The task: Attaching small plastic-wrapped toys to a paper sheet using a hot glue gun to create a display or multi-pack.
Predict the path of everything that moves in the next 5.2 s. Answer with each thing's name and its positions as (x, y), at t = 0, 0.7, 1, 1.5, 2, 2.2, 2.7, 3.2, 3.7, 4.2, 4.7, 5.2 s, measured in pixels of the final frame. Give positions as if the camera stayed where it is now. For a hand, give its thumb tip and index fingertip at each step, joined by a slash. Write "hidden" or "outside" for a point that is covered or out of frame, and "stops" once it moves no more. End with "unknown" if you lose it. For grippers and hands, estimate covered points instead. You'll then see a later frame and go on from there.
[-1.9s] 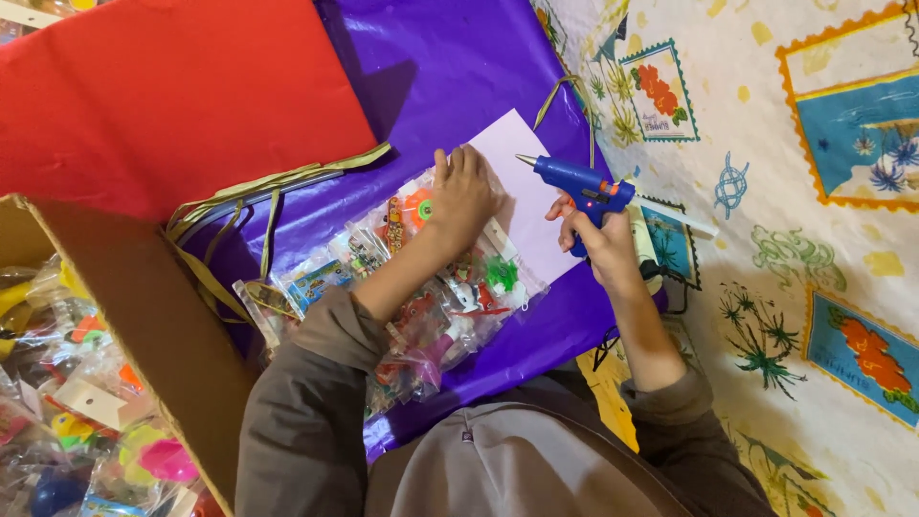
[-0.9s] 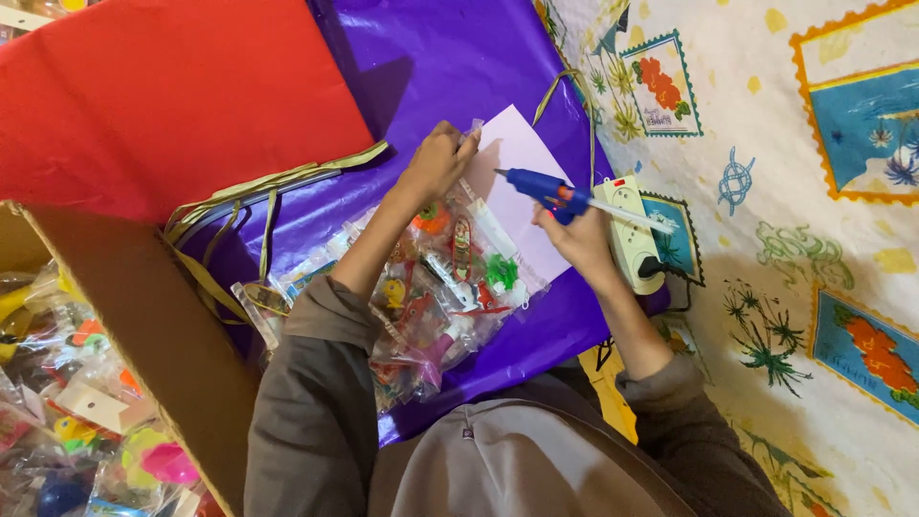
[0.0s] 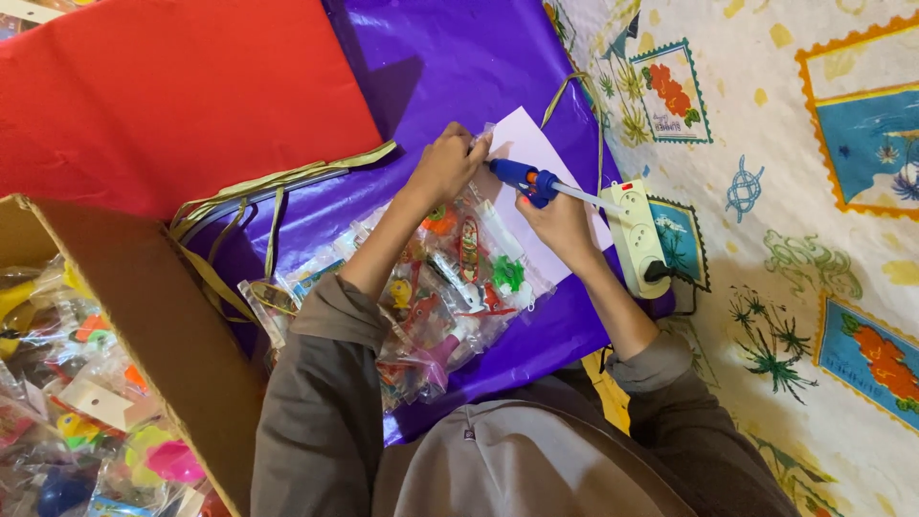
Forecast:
blue hot glue gun: (526, 180) (526, 182) (526, 183) (526, 186) (524, 187) (519, 188) (544, 175) (568, 199) (574, 196) (567, 203) (536, 189) (534, 188)
bagged black toy car: (480, 141) (482, 141) (481, 141) (483, 142) (483, 143) (483, 142) (485, 155) (476, 166) (475, 166) (486, 171) (492, 156) (492, 155)
left hand: (491, 144)/(474, 158) (493, 144)/(477, 161) (494, 145)/(477, 163) (494, 145)/(476, 160) (494, 146)/(478, 159) (495, 147)/(478, 161) (496, 161)/(482, 164) (491, 192)/(482, 157) (491, 189)/(487, 169) (495, 174)/(487, 174) (493, 159)/(486, 164) (491, 159)/(486, 162)
right hand: (521, 194)/(532, 197) (523, 200)/(536, 203) (524, 202)/(536, 204) (525, 205)/(534, 205) (525, 206)/(534, 205) (519, 208)/(532, 209) (537, 207)/(555, 201) (559, 223)/(574, 209) (567, 223)/(577, 218) (558, 223)/(567, 228) (511, 203)/(537, 209) (517, 200)/(546, 206)

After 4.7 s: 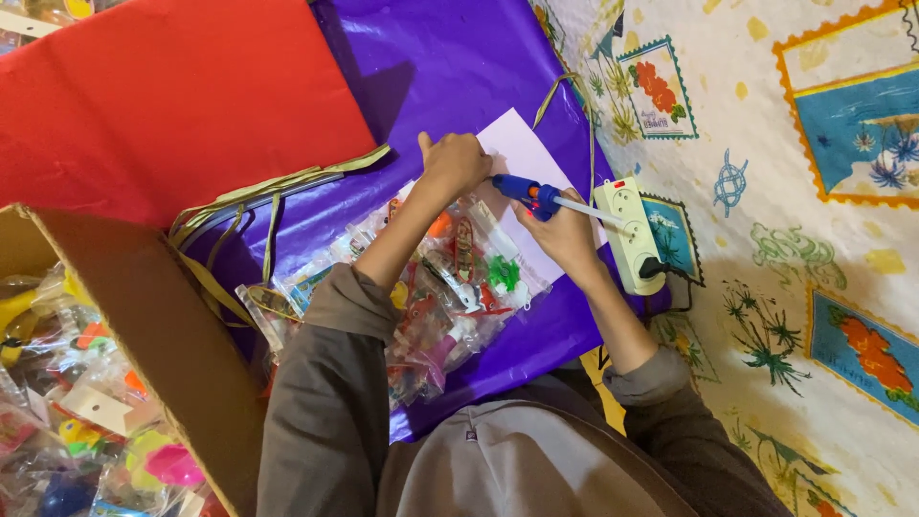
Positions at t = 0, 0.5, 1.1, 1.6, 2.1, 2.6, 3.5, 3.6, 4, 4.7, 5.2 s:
blue hot glue gun: (528, 192) (526, 192) (526, 196) (525, 193) (528, 195) (528, 196) (528, 200) (527, 201) (521, 188) (563, 205) (582, 201)
bagged black toy car: (485, 161) (485, 160) (485, 161) (485, 160) (486, 161) (487, 161) (487, 162) (486, 163) (486, 163) (459, 169) (457, 173)
left hand: (487, 164)/(480, 169) (484, 164)/(479, 167) (485, 164)/(480, 166) (491, 162)/(482, 165) (489, 161)/(481, 166) (488, 162)/(481, 165) (490, 164)/(482, 167) (489, 164)/(482, 168) (488, 165)/(482, 170) (489, 192)/(488, 180) (491, 193)/(491, 186)
right hand: (504, 207)/(530, 213) (510, 204)/(539, 209) (505, 210)/(534, 213) (510, 208)/(539, 211) (512, 208)/(541, 212) (513, 210)/(545, 214) (513, 215)/(539, 214) (512, 215)/(539, 215) (508, 204)/(534, 212) (546, 222)/(566, 212) (566, 213)/(581, 198)

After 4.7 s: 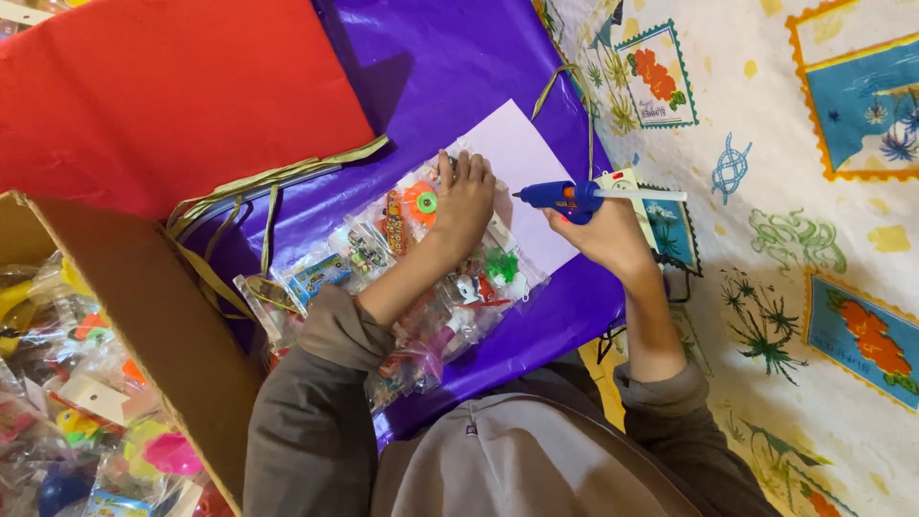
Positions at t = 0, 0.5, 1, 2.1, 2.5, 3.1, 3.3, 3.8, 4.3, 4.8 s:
blue hot glue gun: (560, 197) (579, 193) (571, 197) (534, 200) (535, 200) (537, 202) (537, 202) (539, 202) (539, 191) (571, 199)
right hand: (543, 214)/(563, 203) (563, 204)/(578, 190) (556, 200)/(567, 199) (518, 213)/(542, 214) (521, 214)/(545, 217) (518, 214)/(541, 217) (520, 214)/(543, 217) (524, 218)/(545, 218) (532, 215)/(551, 216) (557, 210)/(570, 197)

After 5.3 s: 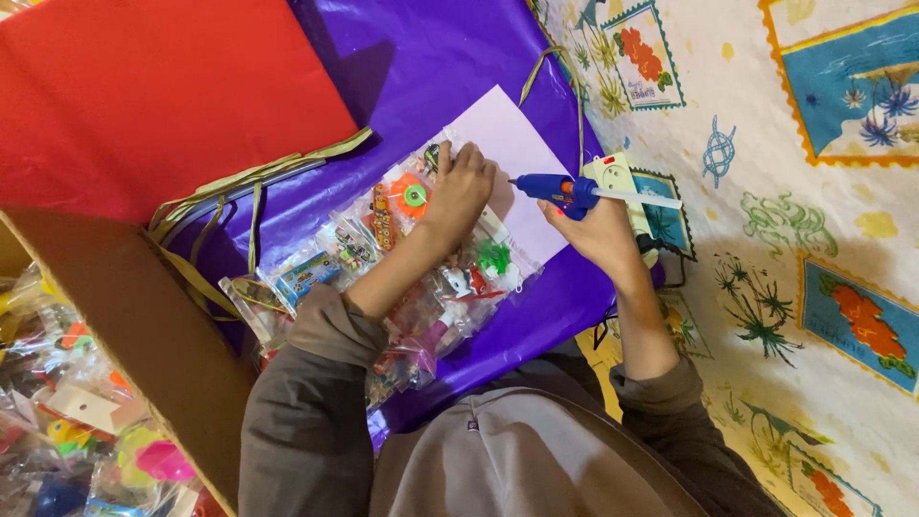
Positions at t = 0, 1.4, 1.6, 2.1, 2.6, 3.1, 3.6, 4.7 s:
blue hot glue gun: (557, 190) (506, 214) (511, 217) (568, 192) (537, 217) (551, 246) (551, 254) (551, 254)
left hand: (479, 182)/(485, 172) (482, 179)/(482, 175) (480, 184)/(484, 179) (477, 189)/(487, 180) (479, 196)/(488, 177) (478, 201)/(489, 181) (472, 179)/(477, 165) (475, 160)/(468, 150)
right hand: (541, 199)/(557, 185) (518, 226)/(530, 215) (520, 239)/(531, 219) (549, 212)/(550, 212) (555, 252)/(556, 216) (580, 282)/(570, 246) (531, 221)/(509, 186) (507, 209)/(490, 178)

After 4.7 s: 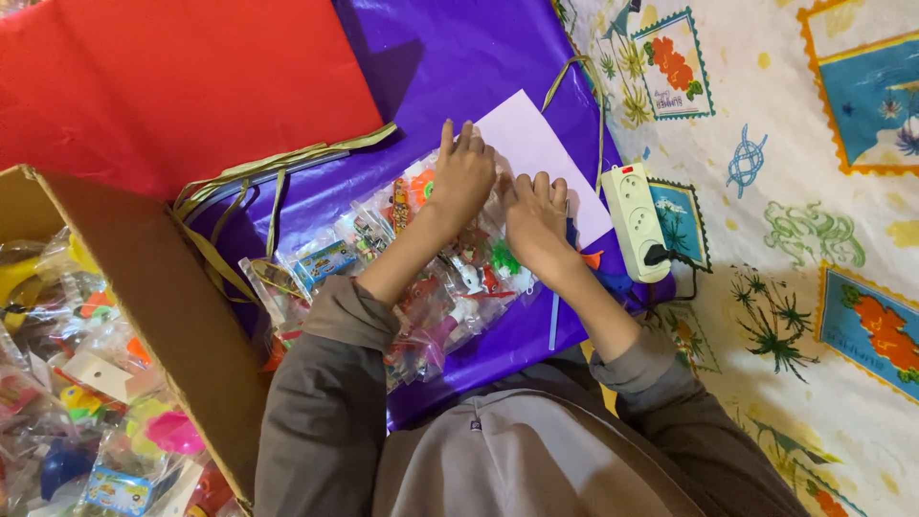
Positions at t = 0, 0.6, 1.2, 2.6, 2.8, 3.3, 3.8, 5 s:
bagged black toy car: (462, 146) (466, 158) (469, 171) stops
bagged red and yellow toy figure: hidden hidden outside outside outside (146, 494) (244, 470) (501, 330)
left hand: (493, 163)/(487, 153) (501, 162)/(490, 153) (470, 188)/(466, 165) outside outside outside outside (486, 303)/(492, 300)
right hand: (523, 213)/(507, 182) (512, 217)/(508, 204) (519, 205)/(510, 190) outside outside/(170, 513) outside/(101, 508) (235, 513)/(223, 478) (567, 321)/(554, 308)

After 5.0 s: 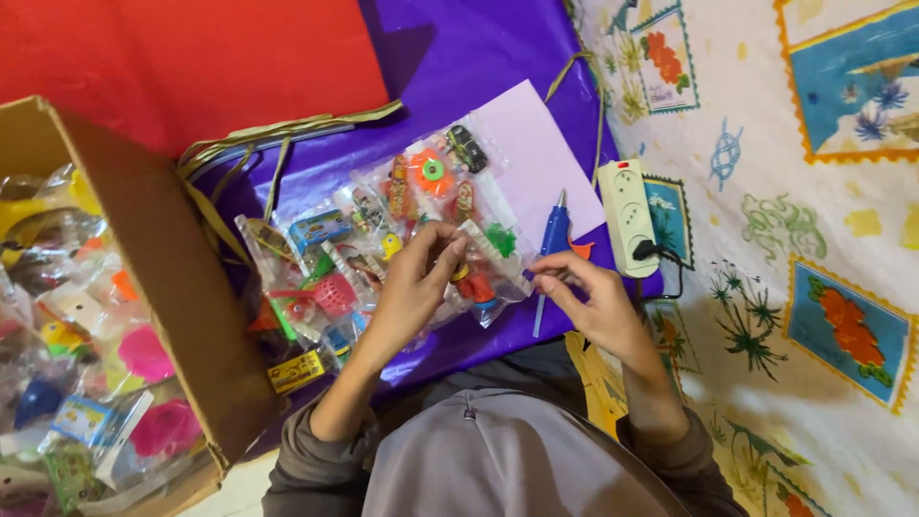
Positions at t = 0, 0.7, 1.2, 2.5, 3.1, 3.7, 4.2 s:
blue hot glue gun: (556, 237) (557, 239) (564, 224) (544, 170) (546, 178) stops
bagged red and yellow toy figure: (475, 277) (457, 231) (452, 220) (483, 213) stops
left hand: (462, 245)/(468, 245) (450, 178)/(458, 188) (470, 173)/(472, 172) (486, 179)/(497, 161) stops
right hand: (542, 277)/(530, 263) (580, 282)/(577, 231) (565, 254)/(568, 220) (553, 189)/(550, 175) stops

